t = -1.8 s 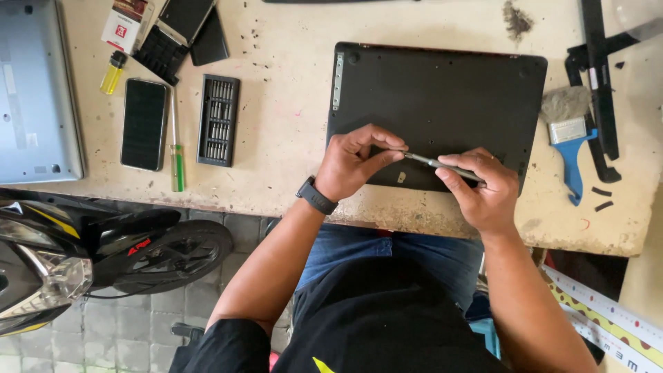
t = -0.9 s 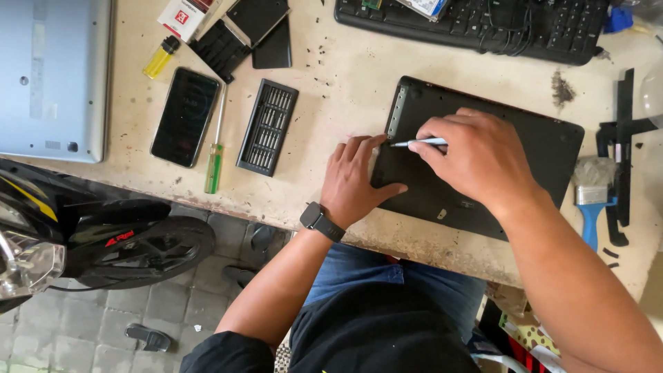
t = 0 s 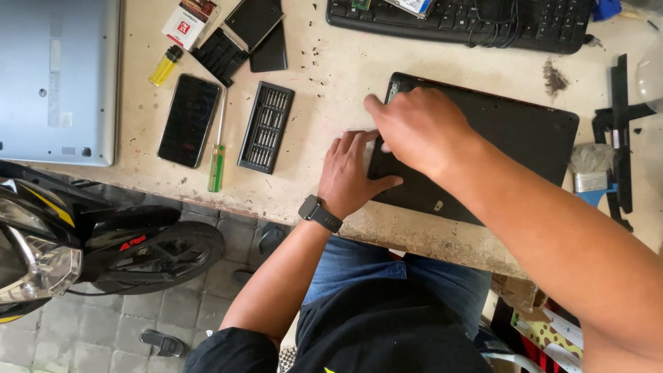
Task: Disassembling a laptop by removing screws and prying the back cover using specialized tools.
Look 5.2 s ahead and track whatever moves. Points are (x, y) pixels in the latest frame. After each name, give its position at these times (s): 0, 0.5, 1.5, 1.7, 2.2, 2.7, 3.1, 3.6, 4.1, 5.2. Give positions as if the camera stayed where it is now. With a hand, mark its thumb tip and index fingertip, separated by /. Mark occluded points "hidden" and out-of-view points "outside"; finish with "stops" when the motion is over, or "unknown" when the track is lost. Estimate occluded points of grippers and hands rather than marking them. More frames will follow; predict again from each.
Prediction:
left hand: (397, 180)/(376, 132) (388, 163)/(377, 131) (387, 162)/(374, 131) (387, 162)/(375, 131) (386, 163)/(375, 134) (387, 163)/(375, 132) (387, 162)/(376, 134) (387, 162)/(376, 137) (386, 161)/(374, 138) (390, 166)/(376, 129)
right hand: (389, 144)/(387, 123) (391, 125)/(386, 123) (397, 120)/(397, 121) (388, 128)/(385, 123) (383, 130)/(387, 125) (389, 127)/(393, 126) (386, 130)/(389, 130) (386, 133)/(388, 133) (384, 130)/(389, 131) (529, 205)/(537, 204)

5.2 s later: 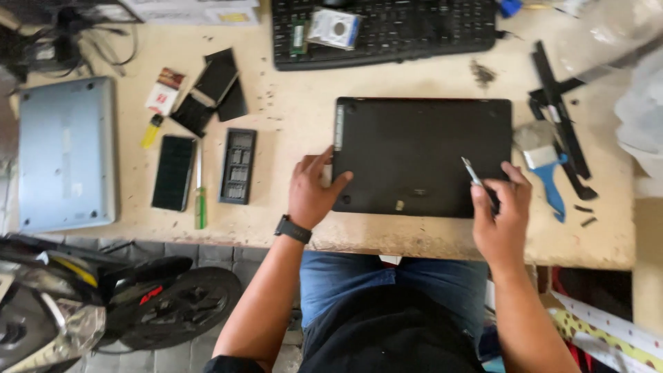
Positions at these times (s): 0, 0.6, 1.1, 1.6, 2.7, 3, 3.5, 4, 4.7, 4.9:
silver precision screwdriver: (474, 177) (493, 198) (478, 177) (474, 178) stops
black laptop: (423, 156) (427, 179) stops
black and metal optical drive caddy: (204, 97) (204, 97) (204, 97) (204, 97) (202, 102) (183, 91) (198, 93) (276, 145) (301, 157) (303, 155)
left hand: (351, 178)/(332, 148) (354, 200)/(333, 176) (357, 201)/(335, 168) (356, 196)/(332, 166) (194, 137)/(184, 113) (155, 121)/(157, 107) (172, 129)/(156, 121) (235, 149)/(231, 139) (261, 149)/(260, 140) (268, 148)/(259, 135)
right hand: (476, 187)/(485, 185) (492, 207)/(497, 203) (475, 182)/(486, 170) (473, 187)/(481, 176) (478, 188)/(482, 180) stops

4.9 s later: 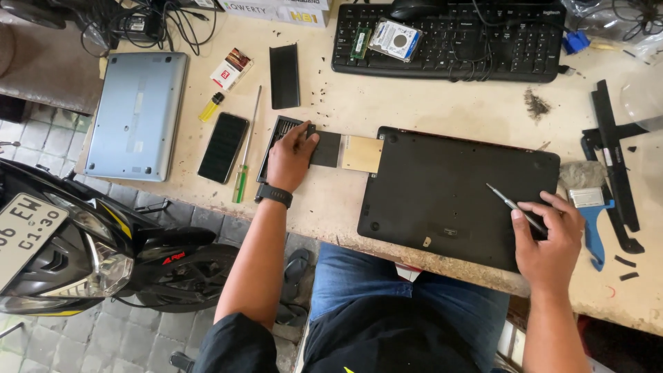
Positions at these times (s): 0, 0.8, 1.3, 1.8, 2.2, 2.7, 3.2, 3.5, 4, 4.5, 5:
silver precision screwdriver: (514, 207) (513, 206) (514, 206) (514, 205) (515, 205) (514, 204) (513, 204) (512, 204) (512, 203) (508, 198) (465, 194)
black and metal optical drive caddy: (344, 151) (361, 153) (366, 154) (375, 157) hidden hidden hidden hidden hidden hidden hidden
left hand: (315, 137)/(309, 124) (353, 147)/(341, 132) (362, 152)/(353, 135) (375, 155)/(375, 147) (375, 158)/(375, 143) (377, 160)/(374, 140) (303, 109)/(308, 101) (310, 104)/(313, 102) (338, 130)/(340, 127) (405, 166)/(409, 165) (423, 179)/(428, 159)
right hand: (516, 212)/(522, 206) (516, 212)/(521, 204) (516, 210)/(522, 205) (517, 211)/(523, 204) (518, 210)/(523, 204) (516, 210)/(521, 203) (517, 209)/(524, 204) (515, 210)/(523, 203) (516, 211)/(523, 204) (512, 206)/(521, 202) (464, 198)/(468, 189)

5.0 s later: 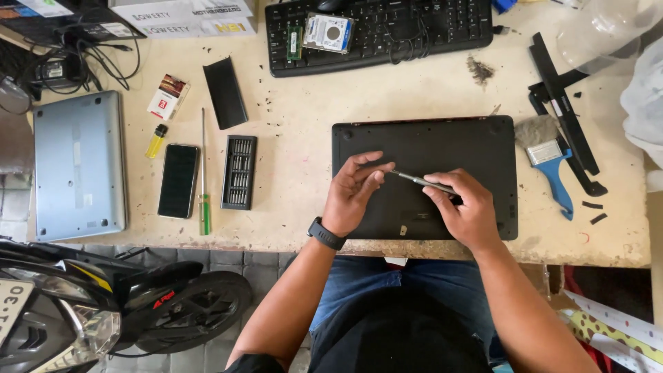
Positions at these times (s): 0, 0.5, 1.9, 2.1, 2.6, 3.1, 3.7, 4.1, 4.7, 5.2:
silver precision screwdriver: (423, 181) (422, 184) (425, 188) (423, 187) (428, 173) (371, 130) (340, 125) (331, 129) hidden hidden
left hand: (379, 175)/(380, 154) (385, 177)/(383, 148) (386, 184)/(392, 175) (387, 185)/(390, 175) (355, 185)/(326, 145) (357, 185)/(330, 146) (358, 182)/(336, 147) stops
right hand: (423, 186)/(425, 176) (425, 189)/(425, 178) (429, 194)/(430, 184) (427, 196)/(429, 185) (431, 179)/(436, 170) (374, 134)/(376, 126) (346, 126)/(342, 118) (336, 131)/(348, 126) (333, 120)/(334, 120) (332, 124)/(331, 128)

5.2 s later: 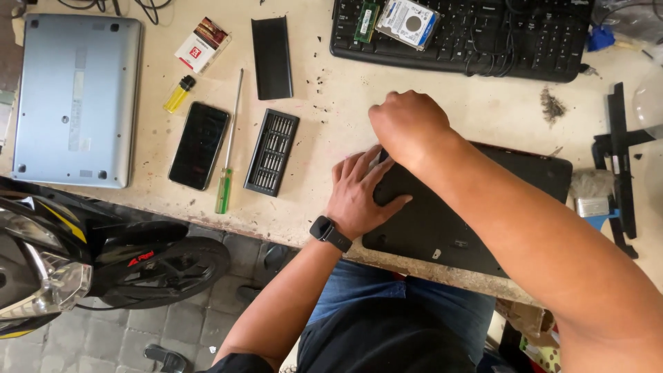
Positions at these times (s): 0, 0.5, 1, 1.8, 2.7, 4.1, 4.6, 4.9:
silver precision screwdriver: hidden hidden hidden hidden hidden (389, 133) (527, 190) (547, 202)
left hand: (409, 198)/(394, 156) (408, 199)/(394, 156) (408, 198)/(394, 153) (408, 197)/(394, 152) (369, 177)/(387, 156) (368, 180)/(387, 162) (368, 181)/(389, 162) (380, 177)/(386, 159)
right hand: (394, 127)/(392, 130) (394, 126)/(394, 131) (400, 128)/(398, 129) (397, 132)/(396, 122) (390, 118)/(390, 126) (400, 137)/(395, 132) (516, 195)/(525, 177) (537, 207)/(553, 194)

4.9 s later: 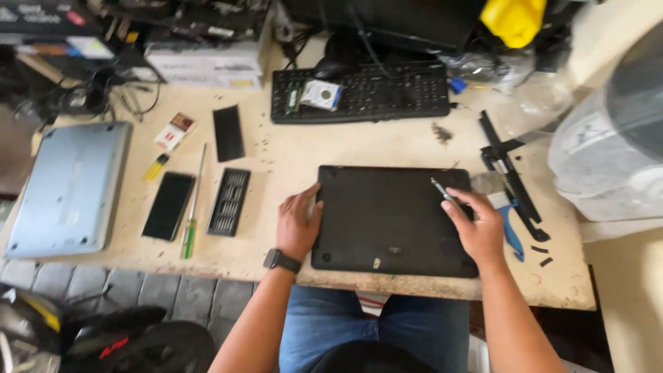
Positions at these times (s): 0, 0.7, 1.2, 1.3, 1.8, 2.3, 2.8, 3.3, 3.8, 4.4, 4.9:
silver precision screwdriver: (448, 197) (459, 192) (458, 191) (458, 192) (458, 193) (456, 194) (454, 193) (407, 201) (401, 214) stops
left hand: (318, 204)/(319, 188) (327, 198)/(318, 179) (248, 148)/(258, 145) (252, 146)/(262, 145) (255, 146)/(260, 147) (334, 204)/(337, 201) (357, 212)/(356, 210) (372, 203)/(371, 201) (369, 203)/(362, 190) (373, 211)/(373, 205) (373, 212)/(373, 208)
right hand: (442, 203)/(449, 189) (460, 202)/(463, 189) (459, 199)/(462, 189) (458, 199)/(461, 190) (457, 200)/(460, 190) (456, 202)/(459, 192) (452, 201)/(456, 190) (406, 209)/(411, 194) (397, 217)/(400, 209) (399, 217)/(396, 216) (398, 220)/(395, 217)

